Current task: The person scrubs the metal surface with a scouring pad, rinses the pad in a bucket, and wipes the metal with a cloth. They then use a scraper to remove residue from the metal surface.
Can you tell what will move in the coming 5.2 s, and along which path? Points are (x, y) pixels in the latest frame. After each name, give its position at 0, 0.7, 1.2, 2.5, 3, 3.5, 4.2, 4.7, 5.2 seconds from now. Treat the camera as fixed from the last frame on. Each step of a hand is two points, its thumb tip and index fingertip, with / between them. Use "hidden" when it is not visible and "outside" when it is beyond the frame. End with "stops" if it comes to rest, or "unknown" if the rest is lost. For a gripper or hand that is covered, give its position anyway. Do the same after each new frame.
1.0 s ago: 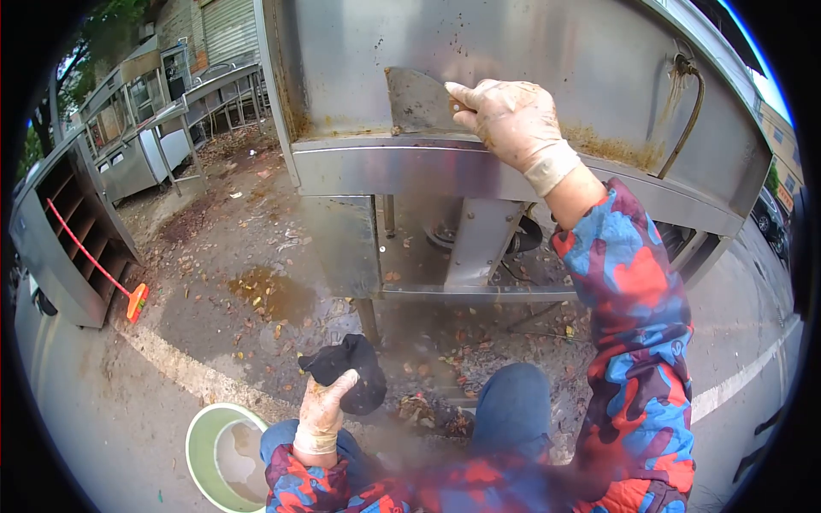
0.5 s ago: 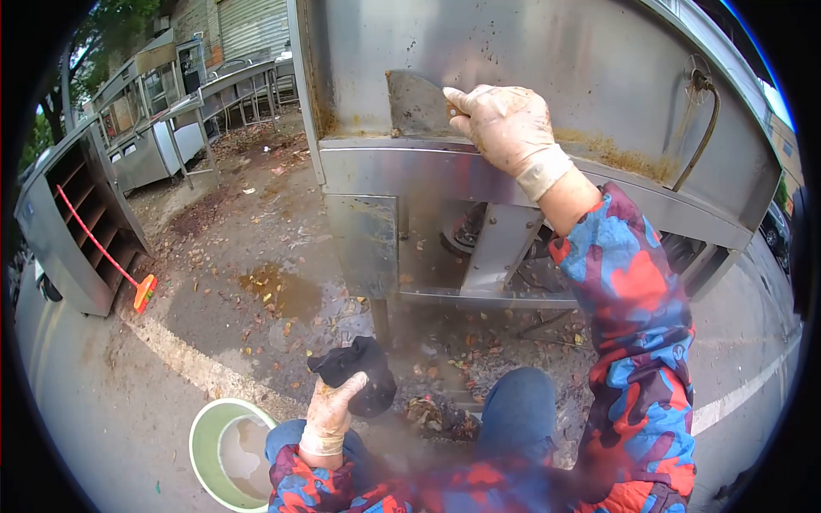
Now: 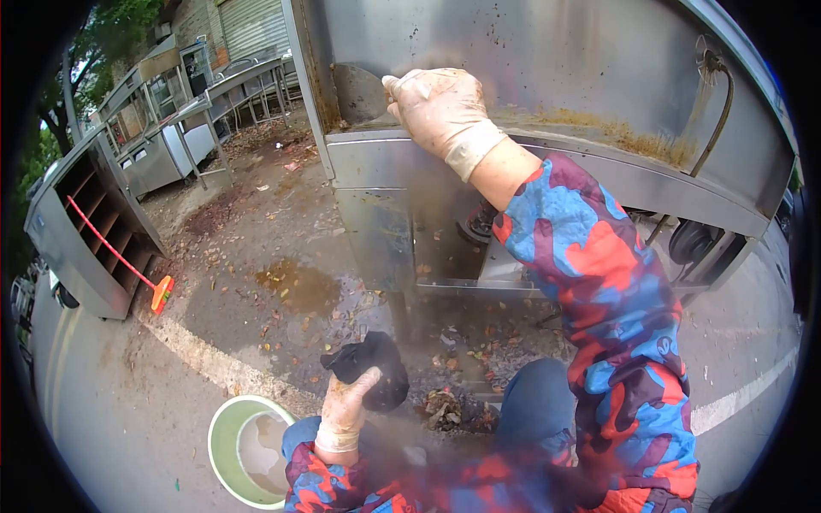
metal scraper with wooden handle: (368, 95) (341, 100) (353, 99) (373, 289) (352, 369) (369, 371) (375, 337) (392, 339) (400, 348)
black cloth: (372, 367) (365, 371) (360, 378) (361, 386) (368, 410) (378, 405) (402, 385) (401, 375) (425, 381)
left hand: (377, 376)/(369, 348) (368, 379)/(364, 355) (361, 384)/(359, 359) (373, 381)/(360, 360) (382, 406)/(367, 388) (385, 392)/(368, 372) (398, 388)/(394, 367) (356, 368)/(320, 367) (372, 371)/(361, 360)
right hand: (398, 101)/(403, 93) (362, 95)/(379, 112) (371, 105)/(390, 115) (403, 318)/(392, 299) (360, 367)/(343, 371) (378, 388)/(347, 371) (408, 380)/(395, 345) (435, 365)/(423, 340) (445, 367)/(433, 347)

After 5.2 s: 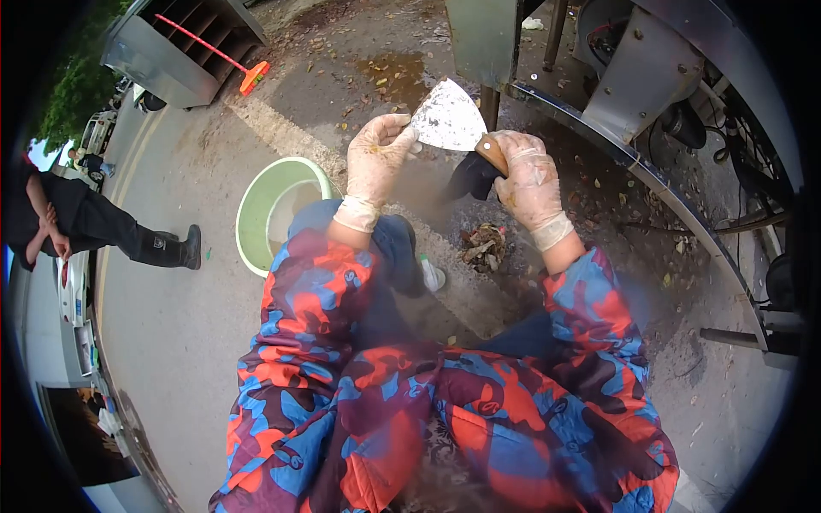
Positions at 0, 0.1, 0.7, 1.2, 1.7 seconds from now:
metal scraper with wooden handle: (459, 124) (459, 128) (532, 136) (608, 175) (610, 190)
black cloth: (472, 177) (471, 182) (537, 195) (607, 224) (613, 222)
left hand: (414, 134)/(408, 120) (413, 136)/(409, 126) (436, 176)/(437, 174) (482, 233)/(482, 228) (477, 238)/(476, 238)
right hand: (502, 174)/(497, 139) (504, 175)/(498, 143) (570, 192)/(568, 160) (632, 236)/(639, 197) (629, 234)/(636, 203)

